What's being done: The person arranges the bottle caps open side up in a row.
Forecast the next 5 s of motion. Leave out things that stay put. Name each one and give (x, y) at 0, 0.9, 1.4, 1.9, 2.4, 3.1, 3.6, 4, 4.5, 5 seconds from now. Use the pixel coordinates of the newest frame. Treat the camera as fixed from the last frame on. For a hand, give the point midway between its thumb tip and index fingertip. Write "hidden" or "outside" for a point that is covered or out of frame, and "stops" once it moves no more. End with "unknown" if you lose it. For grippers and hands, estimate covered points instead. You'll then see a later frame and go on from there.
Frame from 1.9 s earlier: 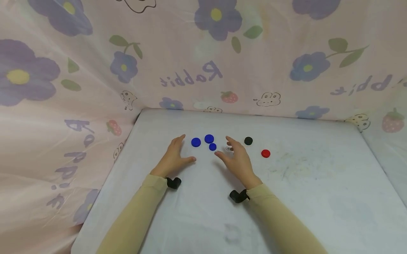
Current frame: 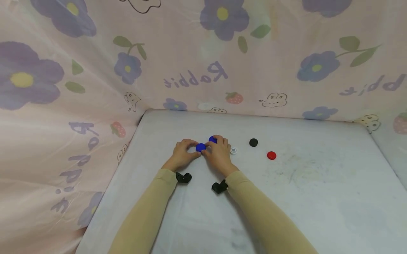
large blue bottle cap: (201, 147) (213, 158) (215, 160) (216, 158) (216, 160) (215, 164) (215, 166) (212, 167) stops
left hand: (201, 149) (213, 160) (214, 162) (215, 159) (214, 161) (213, 163) (214, 167) (211, 168) (209, 167) (212, 151)
right hand: (206, 149) (218, 160) (219, 161) (221, 160) (223, 161) (221, 163) (222, 167) (219, 169) (218, 168) (222, 152)

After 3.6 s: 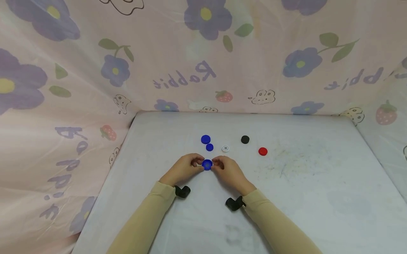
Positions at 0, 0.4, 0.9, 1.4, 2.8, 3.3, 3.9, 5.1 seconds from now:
left hand: (206, 165) (203, 166) (201, 166) (204, 150) (207, 153) (211, 153) (212, 154) (211, 150)
right hand: (214, 165) (211, 167) (210, 166) (214, 151) (210, 153) (214, 153) stops

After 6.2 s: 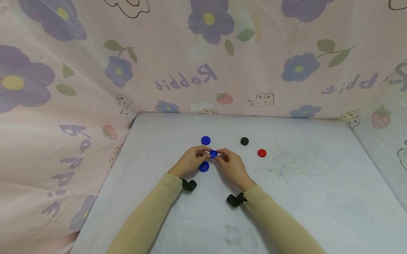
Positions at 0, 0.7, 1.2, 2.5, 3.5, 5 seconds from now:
small blue bottle cap: (214, 154) (213, 165) stops
left hand: (213, 154) (215, 166) (212, 170) (222, 152) (223, 155) (220, 155)
right hand: (218, 156) (219, 164) (216, 169) (232, 152) (229, 153) (224, 153)

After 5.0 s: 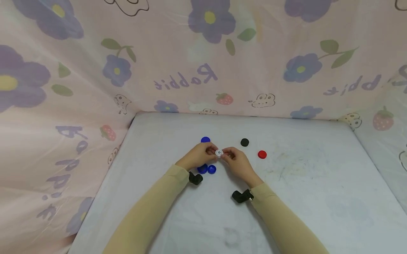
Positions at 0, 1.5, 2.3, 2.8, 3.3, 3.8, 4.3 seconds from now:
white bottle cap: (219, 152) (219, 154) (218, 154) (218, 154) (219, 160) (221, 166) (221, 169)
left hand: (220, 156) (219, 155) (218, 154) (218, 156) (220, 164) (223, 170) (220, 171)
right hand: (224, 154) (225, 155) (223, 155) (222, 156) (223, 162) (223, 169) (224, 171)

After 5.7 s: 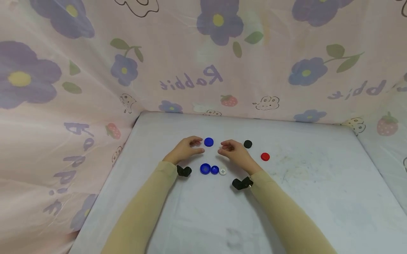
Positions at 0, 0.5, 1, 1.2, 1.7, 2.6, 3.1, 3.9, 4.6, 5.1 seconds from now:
large blue bottle cap: (209, 142) (209, 142) (210, 142) (210, 144) (209, 146) (210, 145) (211, 145) (221, 152) stops
left hand: (205, 145) (208, 146) (209, 146) (209, 147) (209, 148) (210, 147) (211, 145) (221, 153) (219, 150) (218, 150)

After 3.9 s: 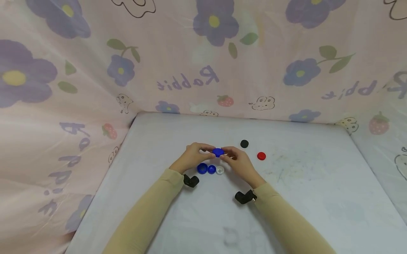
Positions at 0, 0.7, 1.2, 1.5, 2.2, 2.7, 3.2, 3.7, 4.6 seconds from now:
large blue bottle cap: (218, 152) (217, 149) (216, 150) (216, 150) (219, 149) (225, 155) (232, 166) (231, 171) (230, 171)
left hand: (217, 153) (216, 149) (215, 149) (215, 149) (217, 149) (225, 157) (232, 167) (230, 174) (230, 173)
right hand: (222, 153) (222, 151) (223, 152) (223, 152) (224, 151) (230, 157) (236, 168) (235, 173) (234, 173)

